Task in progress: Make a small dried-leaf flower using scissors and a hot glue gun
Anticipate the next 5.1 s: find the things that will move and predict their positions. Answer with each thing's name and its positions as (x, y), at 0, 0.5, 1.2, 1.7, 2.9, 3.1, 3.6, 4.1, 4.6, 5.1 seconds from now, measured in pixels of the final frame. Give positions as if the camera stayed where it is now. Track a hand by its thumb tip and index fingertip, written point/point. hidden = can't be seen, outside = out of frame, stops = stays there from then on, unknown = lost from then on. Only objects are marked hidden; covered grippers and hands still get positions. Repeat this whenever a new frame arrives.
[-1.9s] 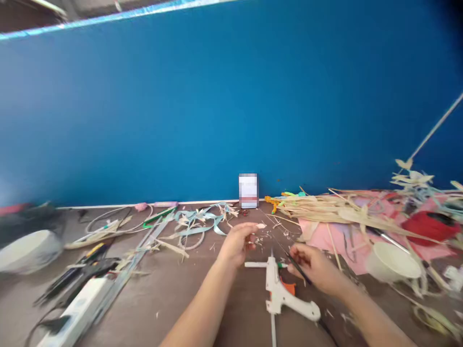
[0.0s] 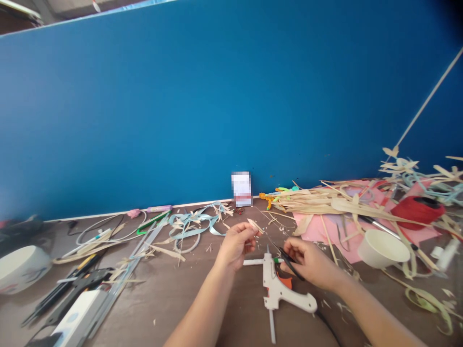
black-handled scissors: (287, 259) (287, 259) (288, 258) (288, 260) (283, 259) (283, 259) (284, 259) (285, 257) (285, 260) (289, 245)
right hand: (282, 266)/(288, 260) (282, 266)/(290, 261) (281, 263)/(291, 259) (281, 265)/(290, 261) (279, 265)/(289, 260) (280, 265)/(289, 261) (278, 264)/(290, 260) (281, 259)/(291, 257) (279, 268)/(291, 262) (282, 248)/(292, 246)

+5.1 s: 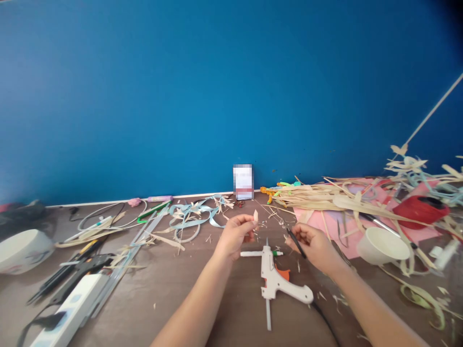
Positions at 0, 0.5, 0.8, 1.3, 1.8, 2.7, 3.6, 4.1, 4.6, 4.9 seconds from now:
black-handled scissors: (294, 239) (322, 262) (321, 279) (328, 292) stops
small dried-leaf petal: (255, 217) (237, 232) (236, 240) (250, 249) (266, 268) (266, 267) (255, 264) (258, 269) (268, 267) (274, 278)
thin wooden stick: (327, 227) (327, 227) (327, 227) (333, 259) (245, 259) (243, 247) (254, 231) (232, 252) (273, 222) (263, 252)
left hand: (258, 223)/(255, 224) (241, 235)/(239, 240) (239, 246)/(237, 244) (252, 256)/(252, 257) (273, 267)/(275, 269) (271, 259)/(269, 272) (261, 261)/(259, 275) (266, 263)/(263, 276) (275, 280)/(276, 288) (276, 296)/(278, 301)
right hand: (282, 241)/(292, 240) (340, 285)/(346, 286) (353, 305)/(349, 289) (335, 248)/(331, 236) (284, 275)/(279, 275) (279, 266)/(267, 259) (286, 249)/(276, 240) (274, 272)/(257, 260) (289, 248)/(281, 241) (278, 277)/(274, 279)

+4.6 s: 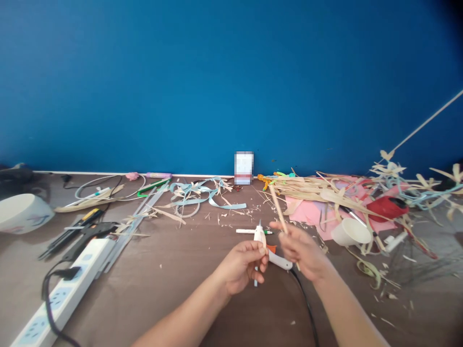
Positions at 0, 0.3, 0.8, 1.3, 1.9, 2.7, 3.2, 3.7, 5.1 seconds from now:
small dried-leaf petal: (263, 243) (269, 250) (268, 247) (263, 250) (264, 268) (275, 310) (254, 262) (266, 269) hidden
thin wooden stick: (279, 209) (275, 231) (282, 229) (267, 239) (247, 252) (255, 288) (312, 219) (242, 264) (307, 218)
left hand: (269, 252)/(268, 258) (269, 263)/(270, 267) (265, 246)/(267, 251) (267, 254)/(263, 258) (269, 270)/(267, 274) (276, 319)/(271, 324) (259, 276)/(253, 282) (267, 280)/(265, 285) (247, 248)/(248, 245)
right hand: (281, 230)/(274, 224) (272, 250)/(267, 252) (269, 240)/(273, 247) unknown

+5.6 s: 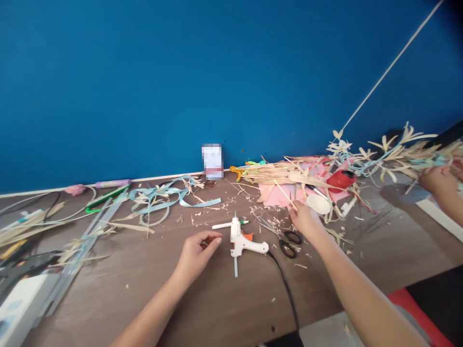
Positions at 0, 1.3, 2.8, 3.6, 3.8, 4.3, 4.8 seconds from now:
thin wooden stick: (287, 196) (302, 212) (257, 177) (252, 162) (246, 179) (259, 174) (252, 223)
narrow dried-leaf strip: hidden hidden hidden (227, 208) (223, 218) stops
left hand: (220, 239)/(220, 238) (214, 239)/(215, 240) (216, 230)/(218, 228) (232, 213)/(232, 221) (223, 215)/(223, 222) (225, 215)/(224, 222) (228, 215)/(228, 222)
right hand: (292, 209)/(291, 205) (303, 222)/(303, 222) (259, 196)/(259, 196) (247, 184)/(249, 184) (252, 187)/(253, 186) (261, 188)/(261, 190) (268, 216)/(266, 216)

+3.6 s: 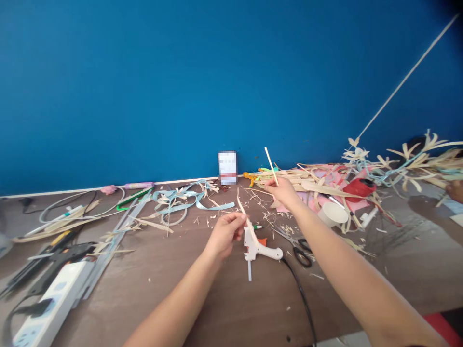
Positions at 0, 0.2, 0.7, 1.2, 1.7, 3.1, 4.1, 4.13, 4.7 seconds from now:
thin wooden stick: (272, 167) (263, 184) (276, 179) (273, 222) stops
narrow dried-leaf strip: (243, 211) (239, 220) (241, 222) (242, 221) (246, 228) (240, 228) (246, 231) (246, 231) (256, 233)
left hand: (249, 216)/(248, 223) (240, 218)/(239, 225) (241, 218)/(240, 225) (244, 218)/(243, 224) (257, 235)/(254, 238) (250, 235)/(250, 240) (251, 240)/(250, 249) (251, 240)/(250, 249) (258, 256)/(255, 261)
right hand: (262, 189)/(263, 190) (266, 193)/(266, 192) (274, 194)/(274, 196) (282, 222)/(280, 222) (257, 246)/(260, 255) (303, 251)/(303, 248) (260, 256)/(258, 261) (261, 256)/(259, 261) (264, 248)/(262, 250)

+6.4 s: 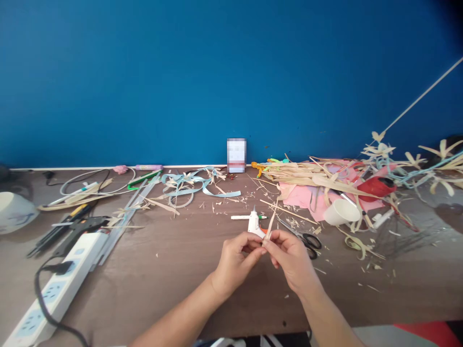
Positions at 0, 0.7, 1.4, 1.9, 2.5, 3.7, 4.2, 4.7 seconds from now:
black-handled scissors: (308, 242) (308, 242) (308, 242) (305, 240) (317, 287) (330, 286) (317, 256) (296, 250)
narrow dried-leaf strip: (271, 222) (272, 223) (276, 227) (271, 228) (282, 232) (316, 246) (297, 251) (281, 266)
left hand: (265, 250)/(265, 243) (267, 248)/(262, 252) (274, 251)/(270, 253) (268, 246)/(262, 251) (277, 246)/(271, 248) (307, 257)/(303, 255) (298, 250)/(297, 251) (280, 270)/(284, 273)
right hand: (263, 239)/(265, 245) (264, 237)/(265, 244) (268, 241)/(270, 249) (311, 246)/(310, 241) (313, 301)/(318, 293) (323, 293)/(333, 296) (309, 258)/(305, 256) (285, 255)/(284, 252)

